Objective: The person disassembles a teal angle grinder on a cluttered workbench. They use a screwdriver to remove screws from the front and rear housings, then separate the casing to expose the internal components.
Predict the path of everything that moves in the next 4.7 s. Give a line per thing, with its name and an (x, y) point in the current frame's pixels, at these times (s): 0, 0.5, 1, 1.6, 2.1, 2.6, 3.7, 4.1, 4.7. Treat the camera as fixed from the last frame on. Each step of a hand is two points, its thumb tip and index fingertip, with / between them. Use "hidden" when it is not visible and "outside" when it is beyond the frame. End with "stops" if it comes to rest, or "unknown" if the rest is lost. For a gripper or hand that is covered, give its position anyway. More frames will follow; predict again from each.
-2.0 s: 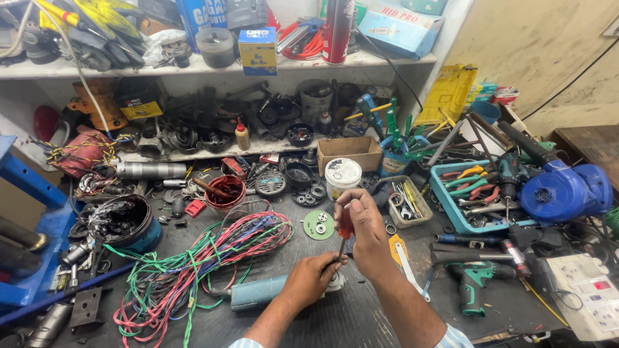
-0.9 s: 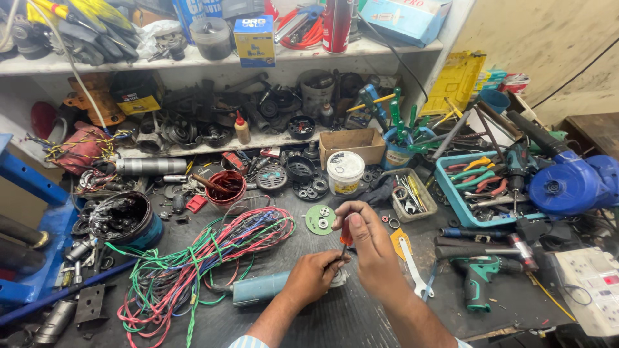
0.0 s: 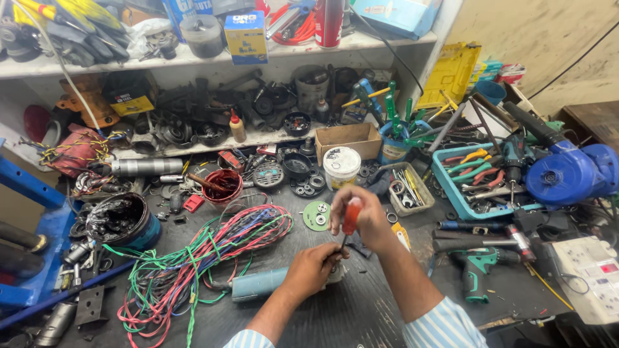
teal angle grinder: (278, 281) (279, 281) (279, 280) (278, 280) (278, 280) (278, 281) (293, 279) stops
orange-handled screwdriver: (348, 225) (333, 228) (348, 220) (361, 221) (346, 226) (348, 224) (392, 215) (405, 216) (407, 217)
left hand: (340, 257)/(343, 251) (341, 256)/(332, 250) (341, 257)/(341, 252) (341, 257)/(343, 250) (342, 256)/(342, 248) (340, 256)/(338, 248) (338, 261)/(342, 258) (335, 262)/(341, 258) (310, 221)/(312, 217)
right hand: (354, 207)/(339, 214) (334, 249)/(338, 241) (345, 242)/(340, 233) (349, 241)/(343, 231) (343, 244)/(342, 236) (342, 244)/(339, 235) (367, 238)/(370, 214) (377, 236)/(381, 213) (378, 239)/(380, 217)

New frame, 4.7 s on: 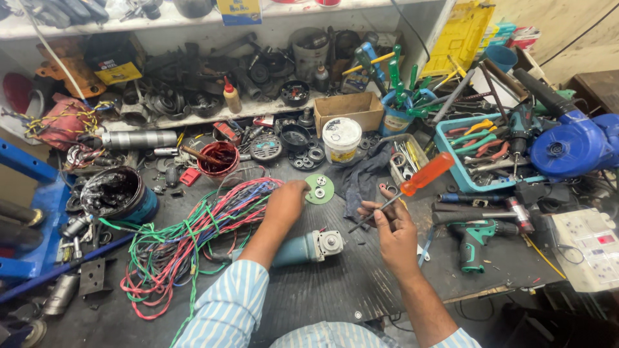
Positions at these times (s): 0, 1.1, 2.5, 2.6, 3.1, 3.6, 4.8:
teal angle grinder: (292, 250) (278, 251) (273, 242) (273, 236) stops
orange-handled screwdriver: (407, 189) (359, 213) (350, 208) (349, 203) (353, 210) (354, 204) (359, 198)
metal gearbox cover with spindle and gear: (331, 242) hidden (330, 226) (330, 222) (332, 227) hidden (332, 225)
left hand: (309, 194)/(311, 190) (343, 247)/(341, 234) (325, 250)/(331, 214) (325, 245)/(332, 210) (336, 244)/(336, 214) (337, 238)/(340, 226) (337, 237)/(346, 209)
right hand: (377, 212)/(380, 190) (353, 234)/(346, 216) (368, 189)/(350, 189) (368, 182)/(349, 182) (373, 196)/(356, 188) (371, 186)/(354, 183) (364, 173)/(358, 181)

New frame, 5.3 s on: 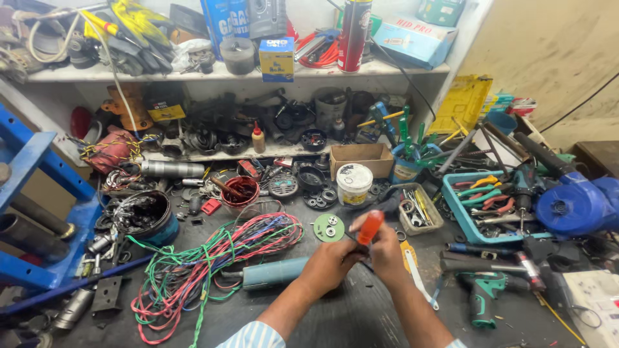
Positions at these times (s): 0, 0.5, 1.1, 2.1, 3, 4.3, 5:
orange-handled screwdriver: (365, 238) (365, 241) (367, 234) (370, 247) (280, 258) (293, 343) (293, 343)
left hand: (359, 258)/(359, 251) (354, 261)/(357, 253) (356, 262)/(358, 254) (358, 265)/(352, 254) (302, 286)/(303, 286) (329, 282)/(322, 250) (338, 273)/(331, 249)
right hand: (365, 241)/(356, 228) (354, 250)/(351, 238) (355, 244)/(351, 236) (356, 244)/(355, 235) (342, 269)/(348, 254) (343, 246)/(344, 241) (339, 261)/(340, 253)

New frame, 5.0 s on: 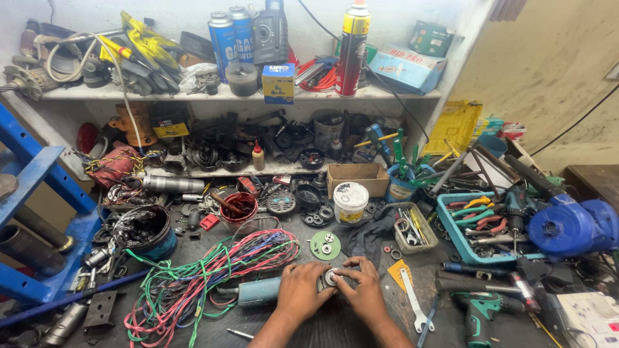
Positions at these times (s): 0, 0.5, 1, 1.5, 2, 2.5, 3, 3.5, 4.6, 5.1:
metal gearbox cover with spindle and gear: (332, 277) (330, 279) (331, 275) (345, 290) (342, 321) (340, 317) (336, 317) (363, 264) (331, 277) (311, 228)
left hand: (334, 292)/(327, 267) (330, 301)/(320, 253) (329, 304)/(315, 247) (342, 313)/(321, 257) (354, 333)/(329, 282) (350, 332)/(317, 281) (346, 330)/(314, 282) (328, 346)/(317, 304) (344, 296)/(320, 235) (317, 244)/(299, 194)
right hand: (335, 280)/(337, 271) (332, 280)/(334, 272) (337, 274)/(338, 267) (357, 280)/(345, 274) (354, 307)/(339, 299) (356, 312)/(346, 305) (351, 312)/(343, 305) (367, 258)/(367, 252) (345, 274)/(337, 271) (364, 287)/(373, 272)

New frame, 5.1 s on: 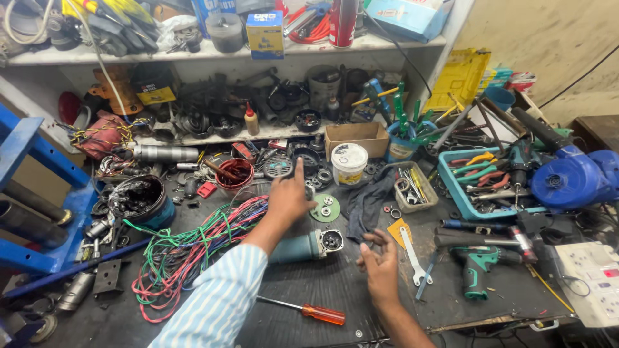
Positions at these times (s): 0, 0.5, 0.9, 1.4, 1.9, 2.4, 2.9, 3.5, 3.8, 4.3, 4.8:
teal angle grinder: (295, 248) (295, 248) (295, 248) (295, 248) (291, 248) (292, 257) (292, 257) (292, 257) (292, 257) (293, 256) (312, 269)
orange-handled screwdriver: (304, 309) (304, 309) (304, 309) (341, 283) (397, 266) (373, 275) (434, 232) (341, 263) (359, 267) (335, 265) (381, 258)
metal gearbox cover with spindle and gear: (309, 191) (294, 186) stops
left hand: (317, 207)/(297, 158) (313, 211)/(299, 176) (277, 302)/(275, 286) (307, 304)/(300, 299) (312, 267)/(303, 225) (342, 280)/(335, 264) (285, 261)/(284, 256) (281, 268)/(271, 265) (271, 274)/(266, 267) (254, 275)/(246, 242) (271, 276)/(266, 256)
right hand: (364, 247)/(373, 231) (367, 289)/(375, 270) (334, 320)/(337, 297) (376, 278)/(367, 275) (459, 260)/(425, 257) (427, 252)/(404, 261) (463, 217)/(455, 208) (380, 237)/(374, 238) (386, 242)/(385, 236) (336, 270)/(354, 223) (372, 255)/(401, 230)

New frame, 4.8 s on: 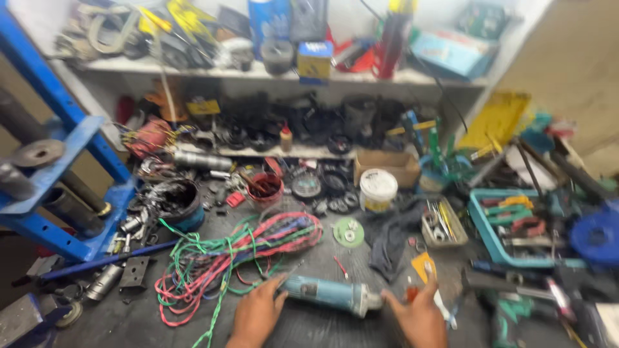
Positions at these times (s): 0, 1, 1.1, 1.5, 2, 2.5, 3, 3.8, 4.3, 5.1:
teal angle grinder: (329, 294) (324, 291) (324, 291) (332, 292) (329, 279) (331, 278) (330, 279) (325, 280) stops
orange-handled screwdriver: (412, 293) (361, 294) (358, 288) (369, 242) (344, 244) (335, 241) (320, 255) (313, 254) (309, 253) (306, 250)
left hand: (286, 295)/(283, 273) (331, 320)/(333, 312) (337, 311)/(341, 309) (311, 300)/(311, 264) (314, 291)/(306, 264) (314, 291)/(313, 268) (311, 281)/(310, 270) (312, 298)/(302, 252) (311, 299)/(311, 262) (311, 299)/(308, 264)
right hand: (391, 287)/(424, 266) (370, 282)/(382, 262) (361, 279)/(372, 256) (407, 219)/(380, 218) (369, 215)/(354, 235) (352, 212)/(339, 232) (330, 232)/(321, 249) (323, 228)/(309, 237) (314, 226)/(311, 242) (307, 223)/(298, 236)

